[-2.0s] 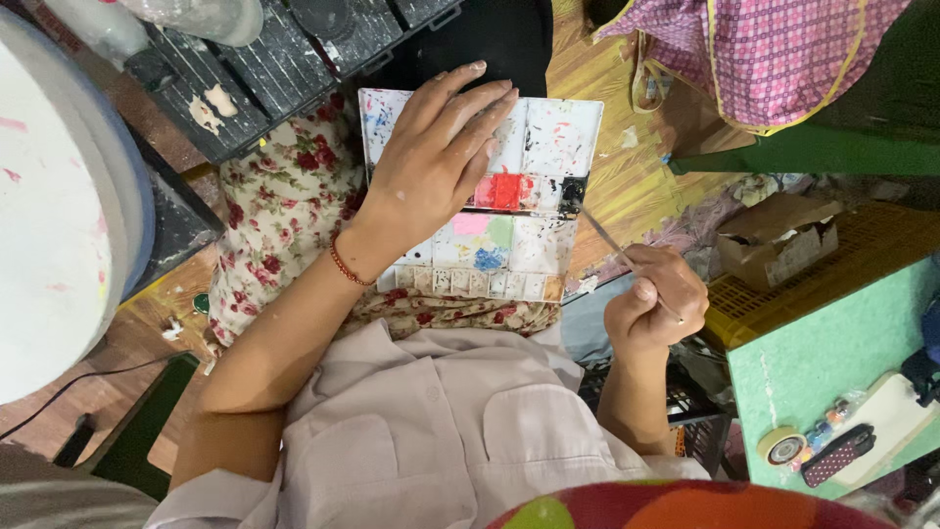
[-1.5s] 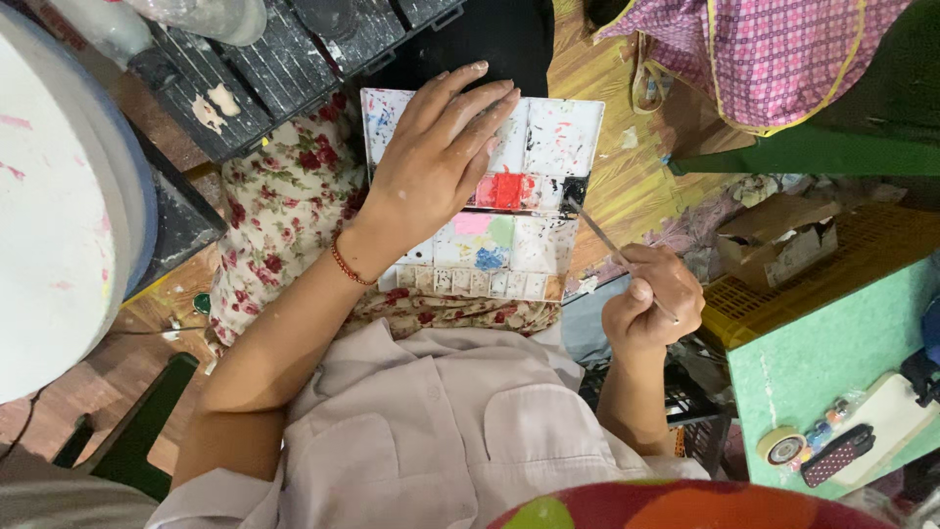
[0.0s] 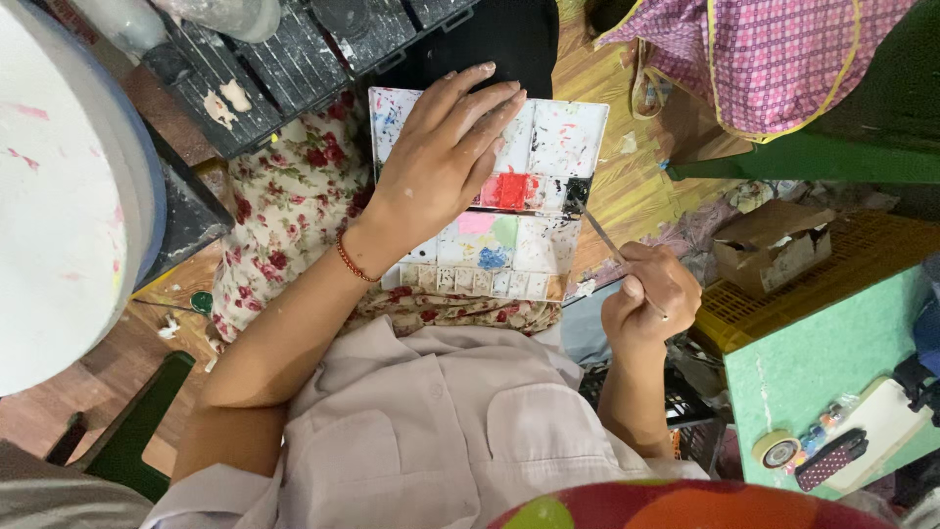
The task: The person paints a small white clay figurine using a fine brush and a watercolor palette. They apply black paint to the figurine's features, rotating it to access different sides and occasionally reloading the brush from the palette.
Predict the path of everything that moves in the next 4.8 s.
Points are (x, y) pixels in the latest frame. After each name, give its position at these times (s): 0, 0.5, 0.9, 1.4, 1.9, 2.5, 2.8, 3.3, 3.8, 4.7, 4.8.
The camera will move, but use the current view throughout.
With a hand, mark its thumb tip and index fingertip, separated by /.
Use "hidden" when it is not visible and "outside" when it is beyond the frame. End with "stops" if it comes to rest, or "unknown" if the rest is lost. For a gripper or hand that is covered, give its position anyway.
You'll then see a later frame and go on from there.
thin long-handled paintbrush: (620, 257) (622, 258) (624, 260) (628, 261) (695, 250) (601, 150) (543, 148) (558, 165) (651, 245) (579, 301) (576, 302)
small white and black clay figurine: hidden hidden hidden hidden outside outside outside (2, 98) (397, 241) (438, 220) (436, 220)
left hand: (493, 146)/(518, 94) (493, 150)/(518, 98) (493, 150)/(518, 98) (493, 150)/(519, 98) (497, 170)/(483, 162) (321, 219)/(305, 204) (113, 160)/outside (112, 85)/outside (441, 242)/(414, 189) (467, 226)/(459, 190) (468, 226)/(459, 192)
right hand: (627, 275)/(644, 266) (630, 275)/(647, 265) (633, 274)/(649, 263) (633, 279)/(649, 268) (783, 274)/(737, 266) (648, 168)/(657, 167) (583, 156)/(591, 158) (594, 182)/(598, 166) (660, 257)/(673, 241) (578, 306)/(603, 302) (577, 309)/(600, 303)

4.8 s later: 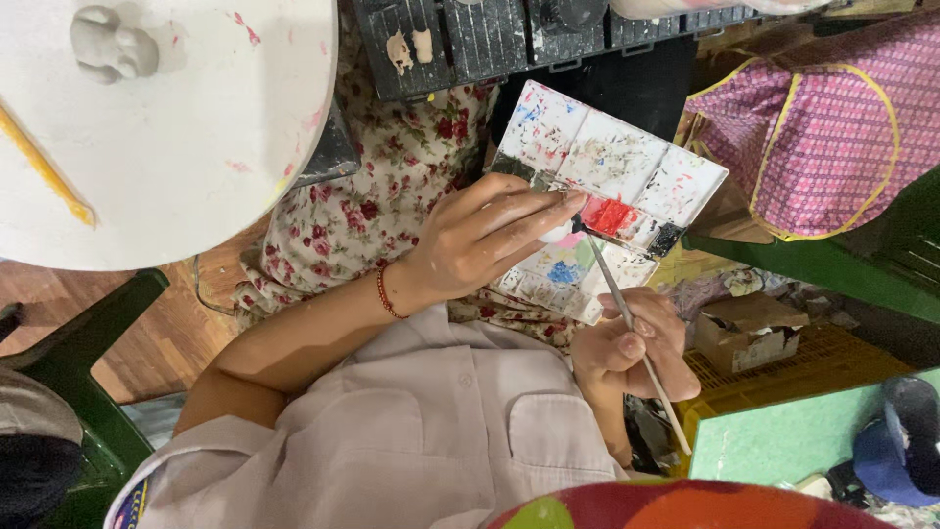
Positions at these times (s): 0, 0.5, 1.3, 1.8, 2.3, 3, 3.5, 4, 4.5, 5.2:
left hand: (553, 237)/(575, 204) (551, 237)/(576, 203) (557, 237)/(580, 201) (555, 235)/(578, 197) (564, 243)/(580, 200) (561, 241)/(578, 196) (557, 244)/(572, 188) (555, 250)/(568, 188) (554, 249)/(567, 184) (562, 247)/(583, 192)
right hand: (637, 343)/(655, 343) (618, 331)/(644, 331) (623, 330)/(645, 334) (625, 330)/(647, 339) (616, 323)/(639, 319) (620, 322)/(644, 328) (643, 341)/(660, 340) (646, 352)/(666, 348) (644, 341)/(660, 335) (625, 329)/(642, 324)

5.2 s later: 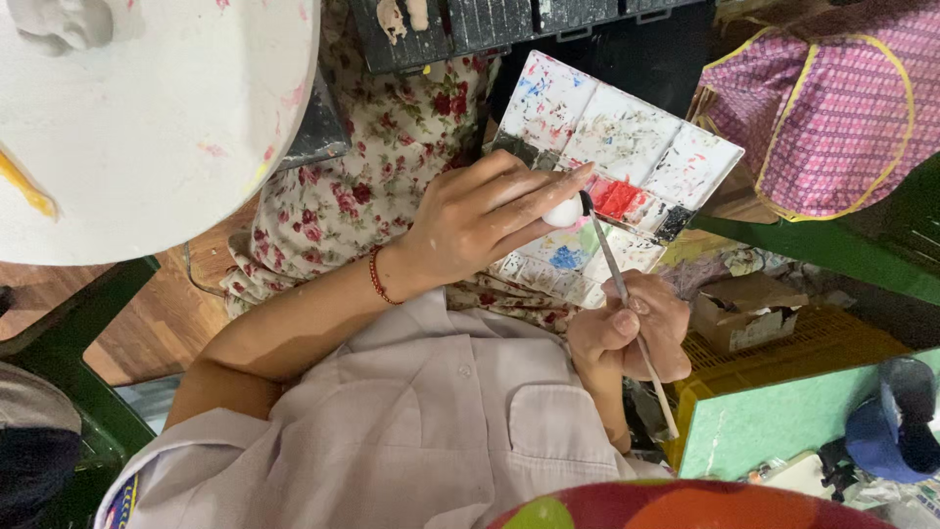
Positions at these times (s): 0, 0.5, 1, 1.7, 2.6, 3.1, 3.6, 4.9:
left hand: (565, 231)/(589, 174) (565, 228)/(583, 169) (559, 229)/(568, 151) (560, 229)/(569, 153) stops
right hand: (629, 316)/(646, 311) (638, 320)/(654, 321) (633, 322)/(650, 322) (628, 318)/(645, 310) (626, 313)/(650, 316) (647, 331)/(667, 326) (640, 315)/(653, 326) (645, 323)/(657, 334)

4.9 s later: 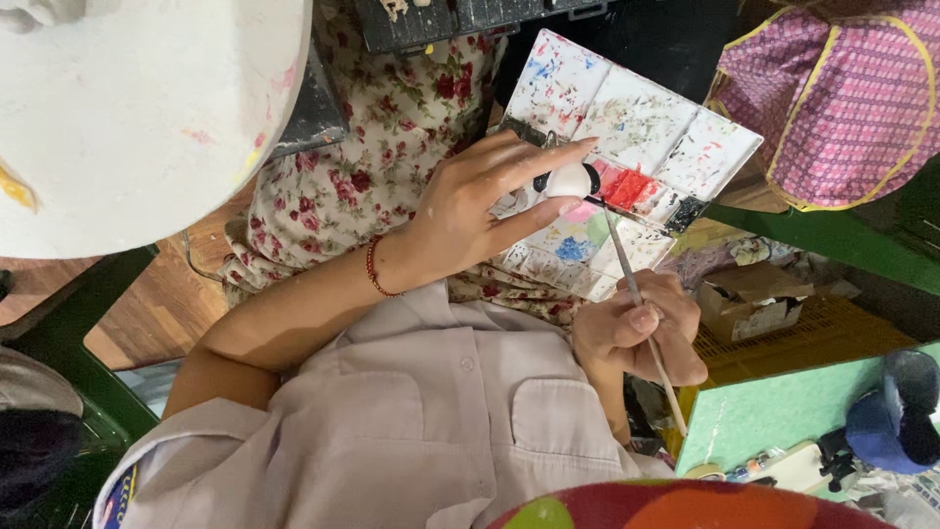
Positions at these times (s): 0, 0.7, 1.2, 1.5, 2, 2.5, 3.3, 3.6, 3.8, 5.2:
thin long-handled paintbrush: (643, 316) (637, 310) (639, 310) (652, 317) (732, 309) (687, 295) (722, 288) (761, 296) (769, 298) (770, 281)
small white and black clay figurine: (568, 182) (570, 182) (570, 182) (562, 179) (560, 198) (562, 211) (578, 231) (575, 238) stops
left hand: (561, 206)/(585, 140) (566, 210)/(588, 144) (567, 210)/(586, 142) (563, 203)/(578, 155) (560, 211)/(575, 180) (557, 224)/(575, 193) (566, 257)/(590, 208) (561, 265)/(590, 214) stops
right hand: (652, 317)/(663, 328) (637, 301)/(652, 316) (644, 300)/(654, 317) (667, 325)/(675, 330) (741, 309)/(744, 311) (687, 287)/(697, 297) (733, 298)/(724, 291) (767, 296)/(732, 287) (755, 298)/(732, 278) (719, 275)/(724, 257)

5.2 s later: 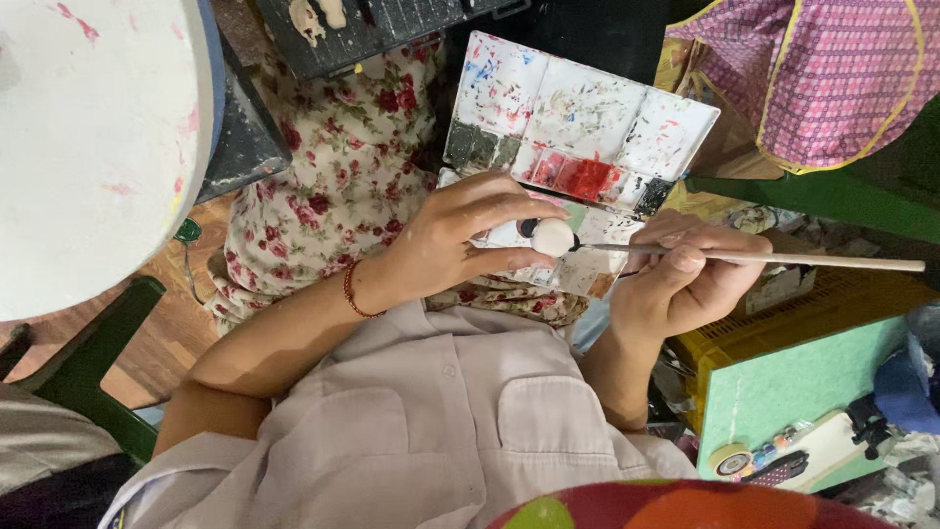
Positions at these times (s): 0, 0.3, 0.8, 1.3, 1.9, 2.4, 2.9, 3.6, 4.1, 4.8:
thin long-handled paintbrush: (748, 256) (759, 275) (746, 272) (746, 260) (750, 254) (765, 254) (750, 245) (757, 238) (757, 237) (763, 207)
right hand: (694, 256)/(701, 236) (714, 271)/(747, 237) (677, 269)/(706, 236) (679, 253)/(691, 240) (678, 247)/(696, 233) (722, 250)/(731, 227) (695, 252)/(689, 225) (693, 240)/(691, 226) (696, 238)/(694, 224) (720, 208)/(705, 203)

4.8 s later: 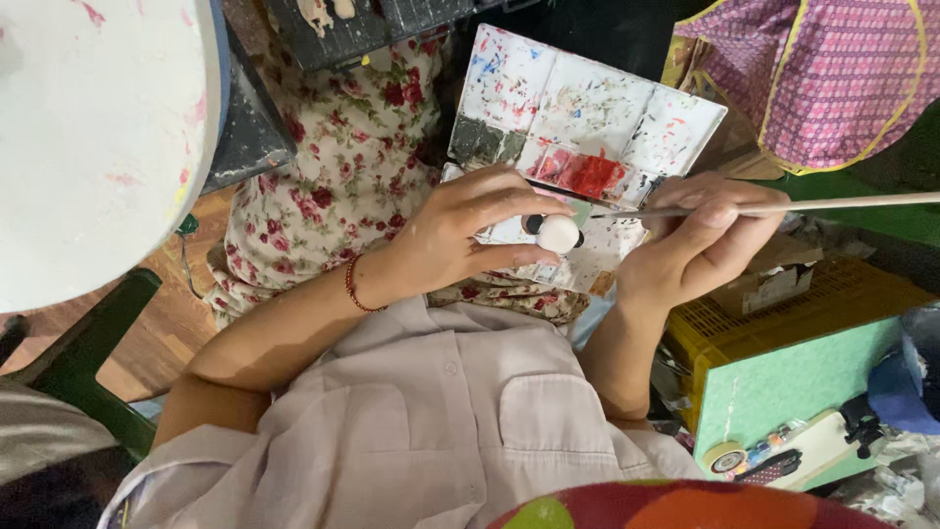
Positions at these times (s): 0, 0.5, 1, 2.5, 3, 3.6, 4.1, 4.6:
thin long-handled paintbrush: (768, 207) (752, 252) (708, 280) outside outside (700, 267) (686, 262) (682, 263)
small white and black clay figurine: (554, 232) (552, 221) (542, 209) (576, 62) (571, 69) (566, 170) (560, 175) (560, 176)
left hand: (543, 265)/(560, 210) (540, 248)/(559, 201) (534, 233)/(544, 189) (561, 75)/(584, 41) (557, 78)/(582, 55) (554, 174)/(569, 155) (546, 177)/(562, 161) (548, 178)/(564, 163)
right hand: (725, 207)/(710, 202) (746, 242)/(743, 238) (703, 264)/(713, 268) outside outside (697, 261)/(707, 255) (679, 248)/(681, 246) (675, 251)/(685, 248)

